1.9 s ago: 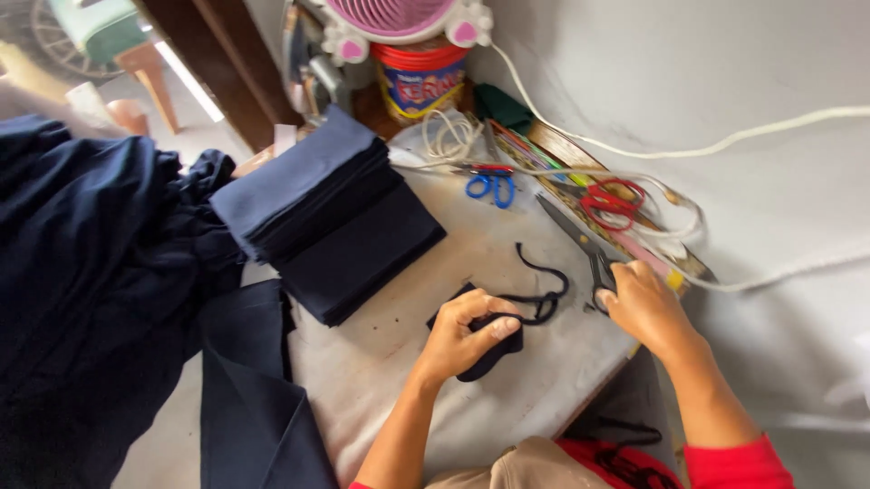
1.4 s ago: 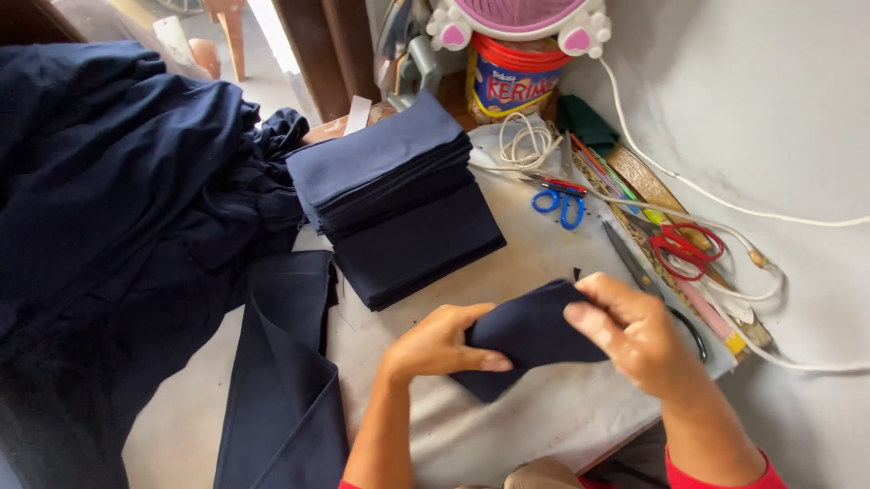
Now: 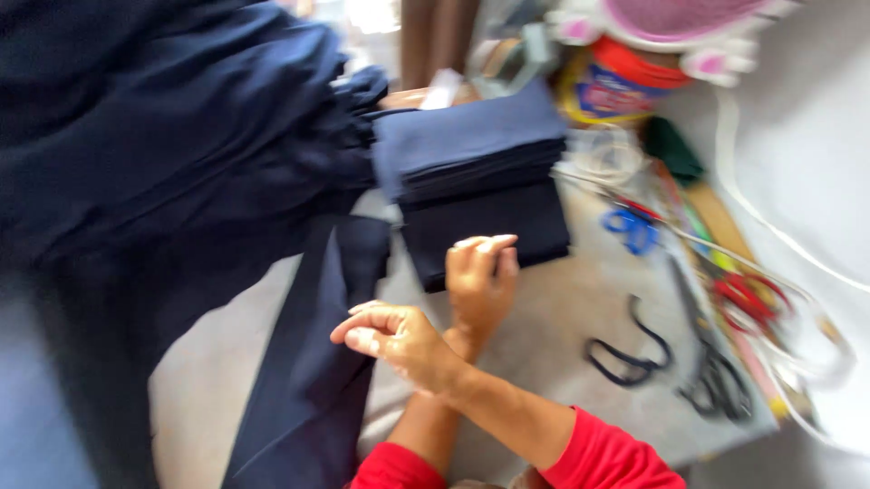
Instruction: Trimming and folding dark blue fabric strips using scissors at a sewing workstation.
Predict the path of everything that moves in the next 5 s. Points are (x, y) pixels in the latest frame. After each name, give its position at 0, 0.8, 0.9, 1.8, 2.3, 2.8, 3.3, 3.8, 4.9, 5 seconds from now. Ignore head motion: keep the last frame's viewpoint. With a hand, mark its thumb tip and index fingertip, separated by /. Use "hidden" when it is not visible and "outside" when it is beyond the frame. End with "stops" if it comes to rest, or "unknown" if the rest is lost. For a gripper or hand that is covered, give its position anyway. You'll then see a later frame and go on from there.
dark blue fabric strip: (313, 367) (529, 393) (522, 391) (635, 438) (654, 460) outside outside outside (647, 318) (644, 317)
thin dark fabric trimming: (633, 361) outside outside hidden hidden hidden hidden hidden hidden hidden
left hand: (507, 247)/(513, 240) (582, 356)/(580, 334) (585, 367)/(580, 340) (636, 387)/(634, 404) (657, 377)/(667, 373) outside/(684, 464) (629, 470)/(624, 455) (614, 376)/(606, 378) (614, 371)/(601, 349) (612, 368)/(601, 350)
right hand: (350, 339)/(340, 333) (688, 470)/(673, 460) (682, 456)/(666, 430) (700, 356)/(697, 360) (715, 413)/(724, 391) (744, 465)/(746, 463) outside outside (658, 424)/(651, 436) (646, 417)/(644, 426)

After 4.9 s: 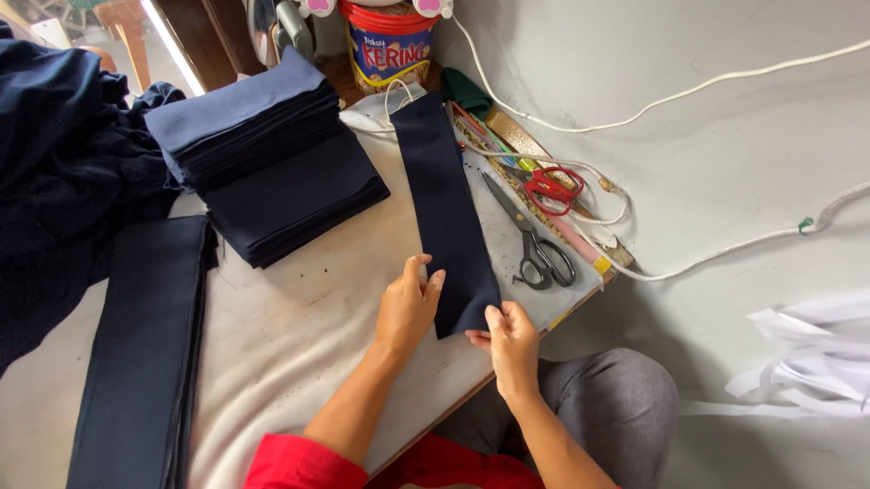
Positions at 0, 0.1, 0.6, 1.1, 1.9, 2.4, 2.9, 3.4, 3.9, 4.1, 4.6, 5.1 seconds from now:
large black tailor scissors: (526, 230) (526, 230) (526, 230) (526, 230) (526, 230) (528, 233) (496, 308) (489, 323) (493, 310) (493, 309) (496, 311) (497, 316)
dark blue fabric strip: (446, 217) (443, 217) (442, 216) (441, 213) (441, 198) (431, 188) stops
left hand: (437, 274)/(429, 263) (436, 273)/(428, 263) (430, 267)/(426, 259) (439, 267)/(424, 265) (446, 255)/(426, 222) (443, 240)/(431, 212) (436, 228)/(436, 202) (441, 233)/(437, 201) (449, 239)/(447, 207) stops
right hand: (490, 308)/(489, 320) (481, 307)/(484, 315) (487, 301)/(488, 309) (491, 303)/(489, 308) (473, 273)/(468, 273) (533, 275)/(547, 256) (506, 339)/(498, 351) (492, 372)/(484, 379) (493, 359)/(487, 367) (496, 359)/(489, 368) (491, 355)/(494, 377) (489, 363)/(505, 385)

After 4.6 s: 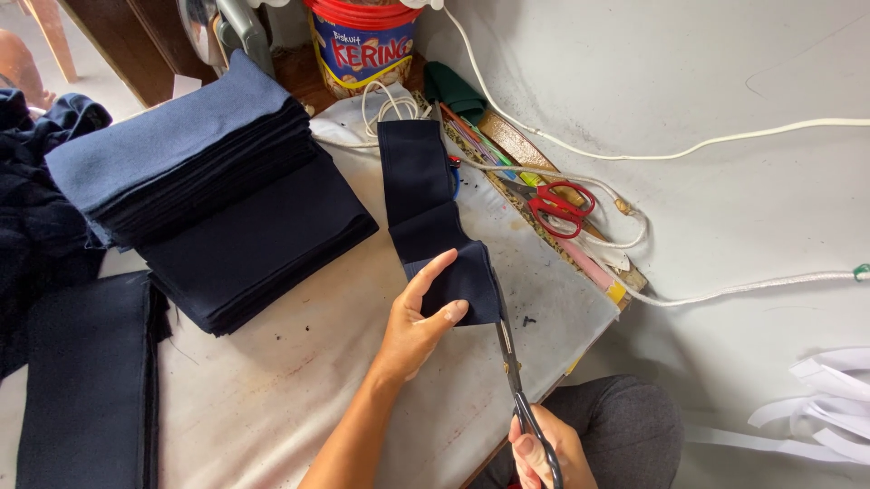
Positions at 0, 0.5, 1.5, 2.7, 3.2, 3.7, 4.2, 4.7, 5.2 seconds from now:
large black tailor scissors: (511, 367) (512, 370) (511, 386) (512, 383) (511, 383) (505, 405) (506, 388) (506, 385) (502, 396)
dark blue fabric strip: (430, 228) (429, 228) (440, 252) (445, 254) (448, 253) (442, 256) (452, 258) (446, 258) (447, 266)
left hand: (463, 302)/(455, 256) (461, 302)/(455, 255) (473, 347)/(466, 292) (479, 348)/(470, 295) (479, 346)/(469, 294) (449, 353)/(460, 305) (476, 356)/(465, 297) (475, 356)/(464, 294) (461, 340)/(462, 299)
right hand: (513, 430)/(514, 446) (508, 432)/(528, 455) (508, 447)/(514, 472) (530, 431)/(503, 455) (507, 433)/(511, 463) (508, 472)/outside (507, 442)/(492, 462) (498, 431)/(507, 466) (499, 456)/(503, 484)

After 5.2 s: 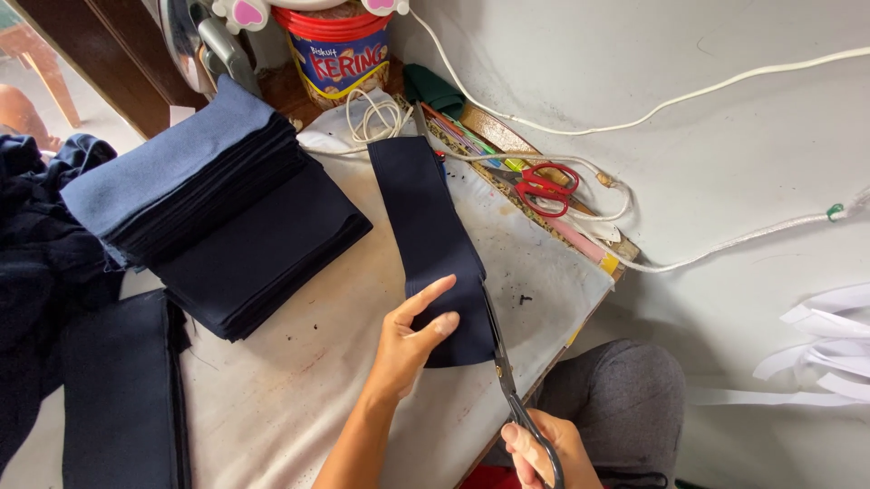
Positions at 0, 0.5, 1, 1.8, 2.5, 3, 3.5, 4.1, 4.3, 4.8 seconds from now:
large black tailor scissors: (503, 369) (503, 350) (505, 348) (508, 363) (508, 358) (504, 354) stops
dark blue fabric strip: (435, 251) (441, 258) (442, 259) (453, 281) (455, 284) (455, 290) stops
left hand: (455, 318)/(453, 281) (463, 329)/(448, 269) (463, 333)/(452, 271) (457, 332)/(450, 270) (459, 333)/(450, 268) (454, 332)/(444, 265) (453, 332)/(441, 263) (456, 335)/(447, 265) (456, 335)/(445, 265) (454, 324)/(441, 263)
right hand: (503, 423)/(511, 451) (512, 398)/(495, 417) (507, 391)/(503, 421) (515, 411)/(501, 431) (501, 398)/(506, 426) (515, 404)/(496, 424) (513, 406)/(501, 425) (502, 395)/(512, 425) (499, 398)/(515, 426) (507, 405)/(502, 429)

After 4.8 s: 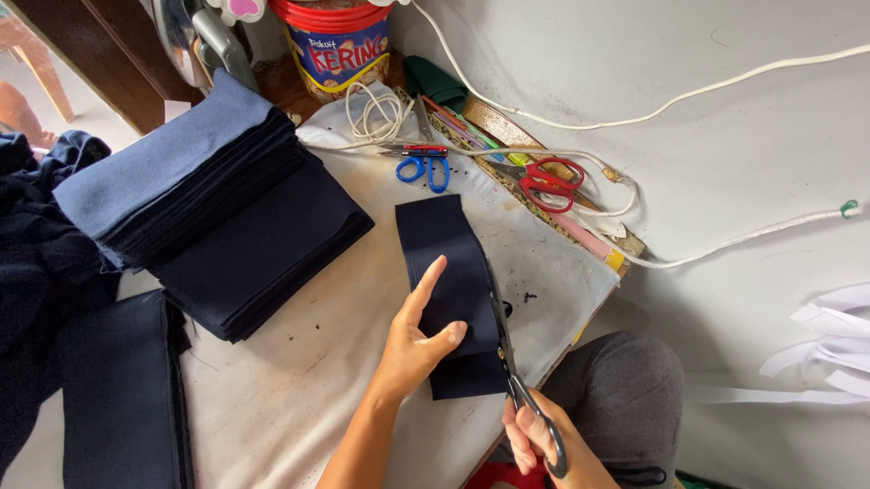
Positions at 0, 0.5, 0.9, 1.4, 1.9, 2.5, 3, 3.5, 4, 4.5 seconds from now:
dark blue fabric strip: (457, 293) (464, 297) (461, 297) (469, 310) (470, 310) (461, 309) (467, 312) stops
left hand: (459, 324)/(444, 262) (462, 329)/(443, 259) (458, 327)/(438, 258) (460, 336)/(448, 262) (462, 337)/(447, 261) (452, 318)/(438, 260) (459, 334)/(440, 258) (460, 317)/(438, 260) (461, 346)/(451, 262) (460, 344)/(449, 261)
right hand: (514, 406)/(508, 430) (512, 390)/(505, 417) (499, 391)/(510, 419) (521, 394)/(503, 412) (508, 391)/(518, 421) (514, 404)/(511, 427) (516, 395)/(506, 415) (503, 400)/(516, 427) (518, 402)/(508, 420) (505, 400)/(523, 428)

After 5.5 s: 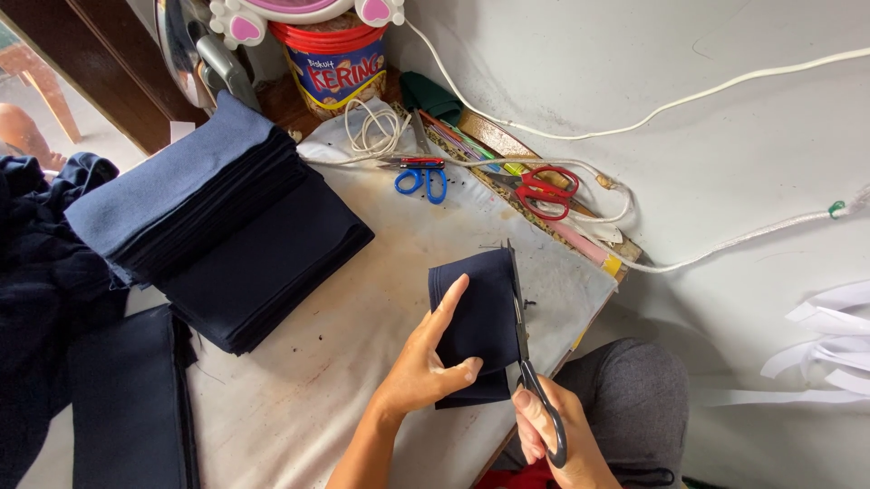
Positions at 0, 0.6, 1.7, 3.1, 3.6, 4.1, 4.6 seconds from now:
large black tailor scissors: (522, 346) (526, 332) (526, 214) stops
dark blue fabric strip: (480, 319) (488, 325) (351, 287) (440, 340) (446, 328) (452, 331) (454, 343)
left hand: (469, 364)/(465, 280) (472, 373)/(479, 289) (329, 296)/(248, 248) (430, 304)/(459, 315) (428, 308)/(439, 282) (436, 317)/(440, 290) (437, 333)/(462, 308)
right hand: (512, 391)/(521, 415) (536, 374)/(517, 398) (494, 313)/(482, 292) (450, 338)/(451, 323) (465, 383)/(456, 382) (461, 331)/(456, 327) (462, 319)/(460, 313)

